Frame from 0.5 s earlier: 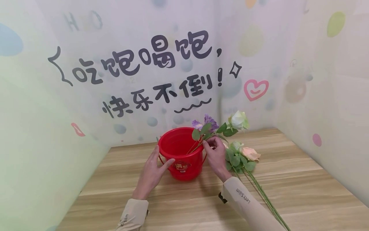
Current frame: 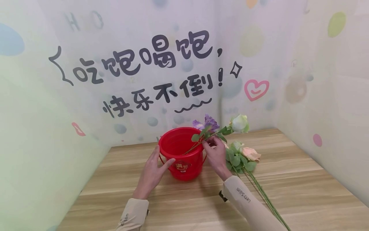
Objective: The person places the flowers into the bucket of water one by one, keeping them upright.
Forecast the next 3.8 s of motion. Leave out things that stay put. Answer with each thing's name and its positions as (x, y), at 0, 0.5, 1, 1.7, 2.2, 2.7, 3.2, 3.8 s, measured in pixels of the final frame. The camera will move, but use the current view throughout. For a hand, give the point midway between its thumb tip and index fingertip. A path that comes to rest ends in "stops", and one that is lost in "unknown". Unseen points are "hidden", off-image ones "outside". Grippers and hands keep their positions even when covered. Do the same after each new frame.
right hand: (203, 141) (203, 144) (203, 144) (203, 144) (205, 141) (204, 143) (203, 144) (209, 147)

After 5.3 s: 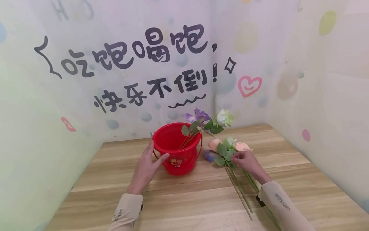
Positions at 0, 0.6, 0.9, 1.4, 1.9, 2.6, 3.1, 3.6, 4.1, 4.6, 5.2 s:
peach rose: (224, 156) (224, 156) (224, 156) (224, 157) (225, 154) (229, 149) (234, 145) (242, 138) (250, 129) (247, 124) (233, 123)
right hand: (231, 161) (230, 166) (230, 168) (228, 170) (230, 168) (230, 161) (232, 156) (238, 148) (242, 139) (237, 135) (224, 134)

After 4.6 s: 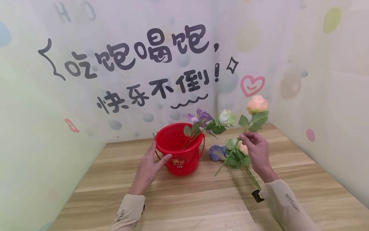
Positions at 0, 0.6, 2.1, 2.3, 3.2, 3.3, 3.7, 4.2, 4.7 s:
peach rose: (250, 124) (235, 123) (232, 116) (231, 117) (222, 121) (221, 122) (217, 124) (213, 124) (212, 129)
right hand: (240, 135) (227, 135) (219, 123) (218, 124) (210, 129) (209, 129) (205, 132) (202, 134) (200, 136)

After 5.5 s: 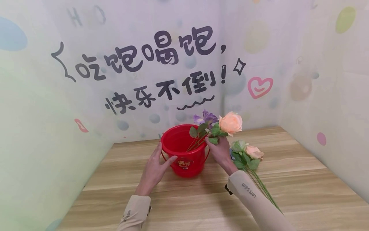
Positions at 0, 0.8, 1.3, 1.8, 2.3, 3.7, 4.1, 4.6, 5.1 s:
peach rose: (218, 131) (215, 133) (216, 134) (217, 134) (216, 133) (213, 135) stops
right hand: (206, 136) (205, 136) (207, 136) (209, 139) (208, 138) (212, 141) (219, 143) (235, 147) (247, 157)

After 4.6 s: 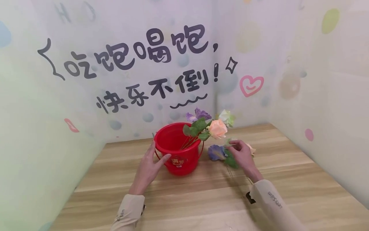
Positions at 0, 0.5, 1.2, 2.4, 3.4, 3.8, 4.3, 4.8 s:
large white-green rose with thick stem: (232, 157) (232, 157) (232, 157) (239, 154) (244, 141) (243, 138) (238, 133) (233, 129)
right hand: (228, 144) (239, 154) (242, 167) (244, 160) (244, 144) (242, 140) (237, 137) (234, 132)

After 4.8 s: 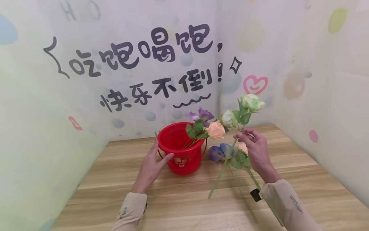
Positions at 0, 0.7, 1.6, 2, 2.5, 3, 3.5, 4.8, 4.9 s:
large white-green rose with thick stem: (239, 130) (236, 125) (244, 119) (244, 120) (239, 122) (232, 124) (227, 125) (216, 128) (215, 128)
right hand: (238, 133) (236, 127) (238, 122) (237, 122) (231, 125) (223, 127) (216, 131) (206, 134) (205, 134)

